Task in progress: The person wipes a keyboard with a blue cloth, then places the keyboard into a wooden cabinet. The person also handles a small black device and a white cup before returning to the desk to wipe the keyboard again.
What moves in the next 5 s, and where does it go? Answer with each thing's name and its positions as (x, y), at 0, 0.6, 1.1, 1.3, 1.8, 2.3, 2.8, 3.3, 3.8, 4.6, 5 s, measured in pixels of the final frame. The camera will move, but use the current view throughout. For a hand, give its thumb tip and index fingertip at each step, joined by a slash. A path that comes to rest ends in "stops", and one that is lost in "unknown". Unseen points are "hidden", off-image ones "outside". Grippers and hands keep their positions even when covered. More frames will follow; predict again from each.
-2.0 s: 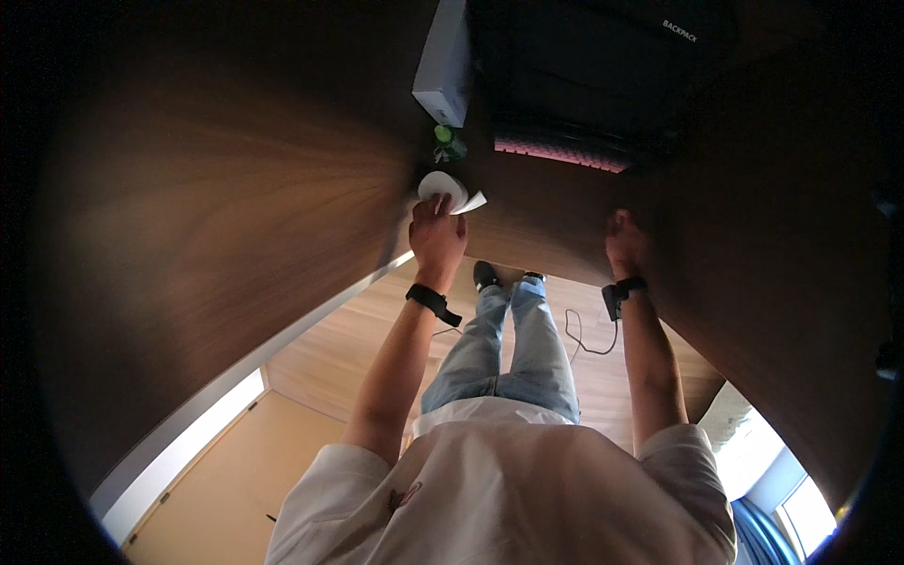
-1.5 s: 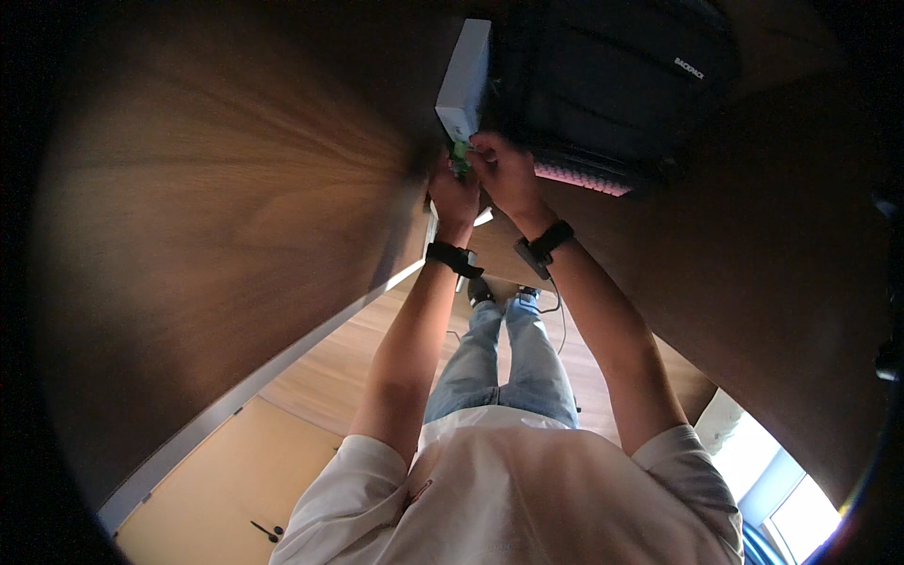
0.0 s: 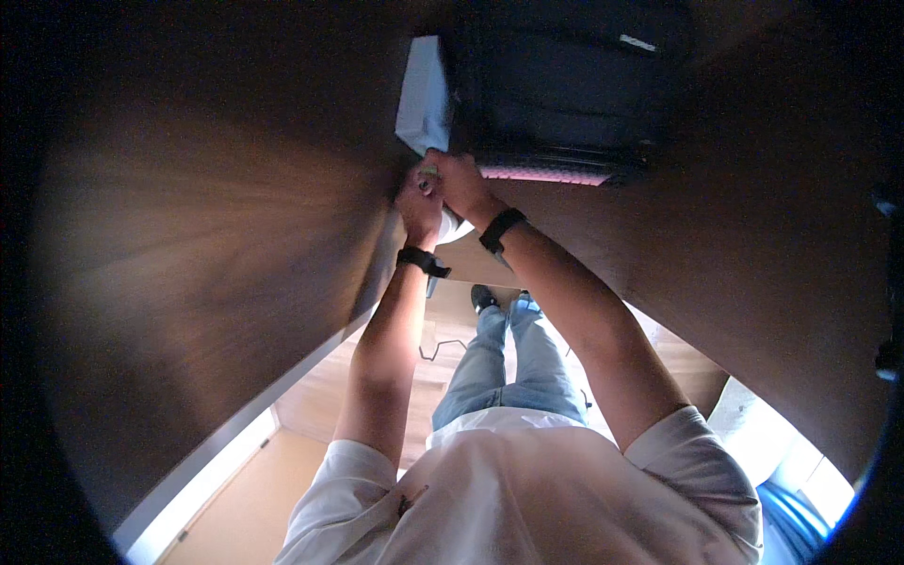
white toilet paper roll: (452, 226) (432, 221) stops
left hand: (439, 180)/(429, 166) (438, 224)/(412, 200) (458, 255)/(453, 233) (453, 268)/(450, 248) (484, 311)/(486, 289) (576, 397)/(588, 381) (630, 451)/(645, 444) (682, 448)/(692, 443) (705, 455)/(712, 452) (661, 526)/(664, 528) (621, 546)/(620, 548)
right hand: (429, 178)/(427, 169) (559, 261)/(562, 251) (625, 324)/(631, 314) (615, 365)/(620, 355) (600, 431)/(610, 423) (595, 489)/(605, 486) (580, 516)/(586, 514) (575, 521)/(576, 522) (586, 529)/(586, 531) (551, 555)/(547, 557) (529, 561)/(522, 562)

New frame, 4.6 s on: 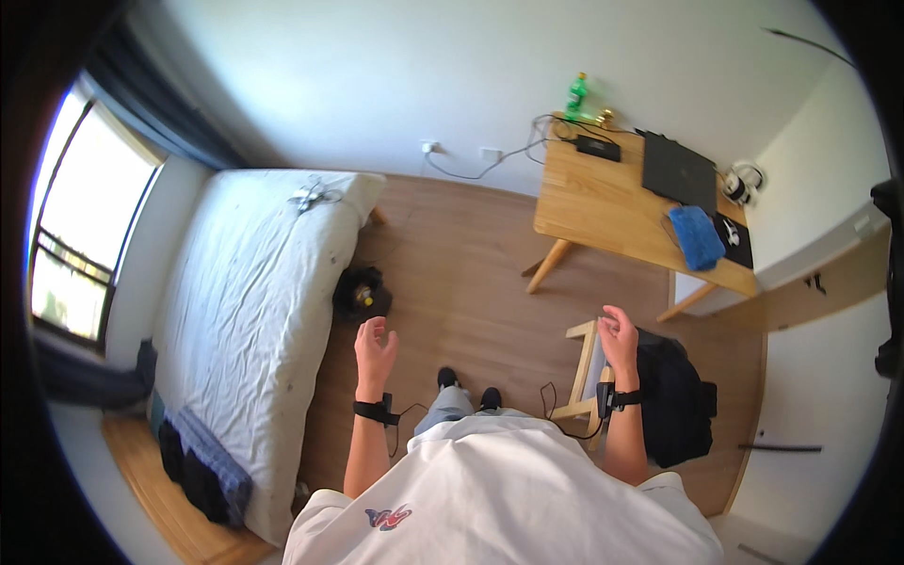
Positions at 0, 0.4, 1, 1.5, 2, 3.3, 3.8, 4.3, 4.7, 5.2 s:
blue cloth: (695, 237) (695, 237) (695, 237) (695, 237) (688, 249) (632, 148) (599, 153) (587, 194) (579, 206) (576, 191)
left hand: (391, 334)/(382, 321) (451, 256)/(449, 244) (536, 207)/(538, 198) (593, 199)/(597, 187) (589, 197)/(591, 186) (592, 152)/(587, 147) (574, 165)/(576, 153) (568, 200)/(573, 190) (555, 216)/(558, 199) (558, 173)/(558, 159)
right hand: (600, 321)/(604, 308) (636, 318)/(643, 310) (661, 316)/(670, 313) (688, 281)/(696, 293) (689, 265)/(691, 287) (652, 165)/(664, 165) (618, 173)/(627, 171) (597, 220)/(608, 213) (595, 234)/(605, 230) (639, 206)/(650, 204)

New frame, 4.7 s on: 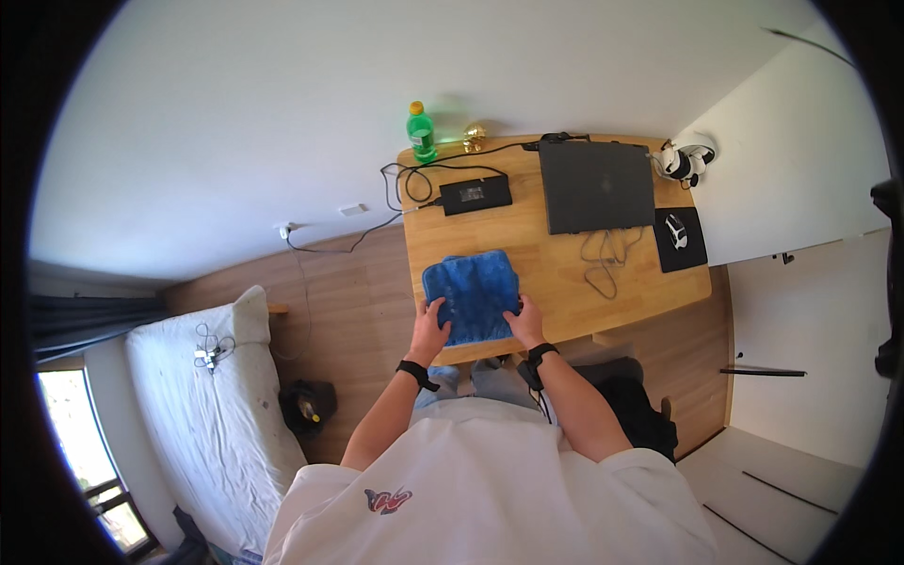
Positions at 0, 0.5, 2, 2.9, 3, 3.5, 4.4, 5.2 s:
black laptop charger cable: (534, 141) (534, 141) (534, 141) (546, 149) (545, 150) (544, 150) (544, 147) (552, 137)
left hand: (447, 322)/(443, 298) (430, 282)/(423, 259) (548, 198)/(539, 170) (581, 191)/(567, 149) (582, 195)/(567, 150) unknown
right hand: (503, 312)/(515, 296) (551, 275)/(566, 260) (635, 153)/(635, 143) (580, 150)/(579, 147) (580, 150)/(578, 148) (578, 148)/(574, 149) (578, 145)/(573, 145) (585, 138)/(582, 134)

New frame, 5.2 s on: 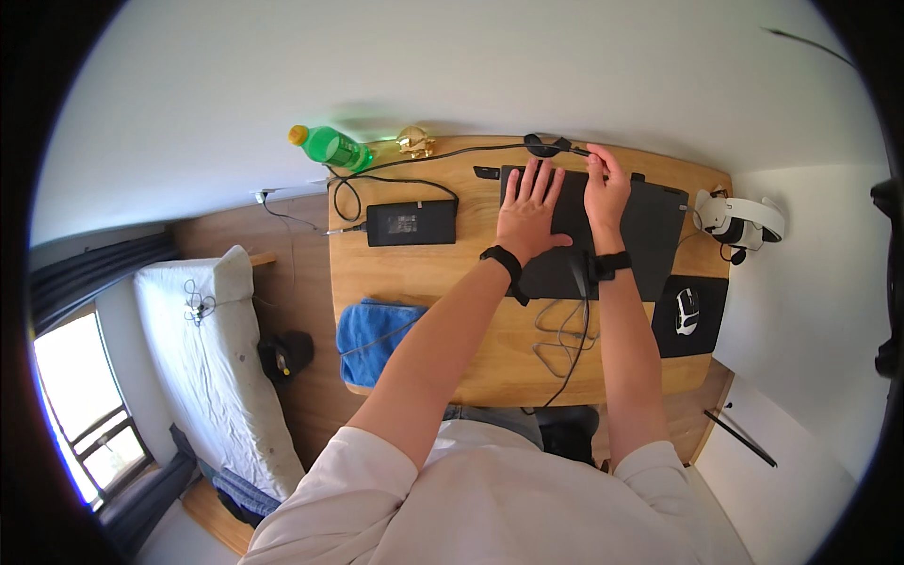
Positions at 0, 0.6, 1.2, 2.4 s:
black laptop charger cable: (540, 145) (513, 179) (426, 281) (398, 259)
left hand: (568, 241)/(558, 169) (530, 223)/(507, 177) (434, 280)/(442, 258) (373, 265)/(375, 258)
right hand: (592, 155)/(590, 147) (570, 213)/(568, 201) (435, 323)/(437, 314) (448, 337)/(450, 328)

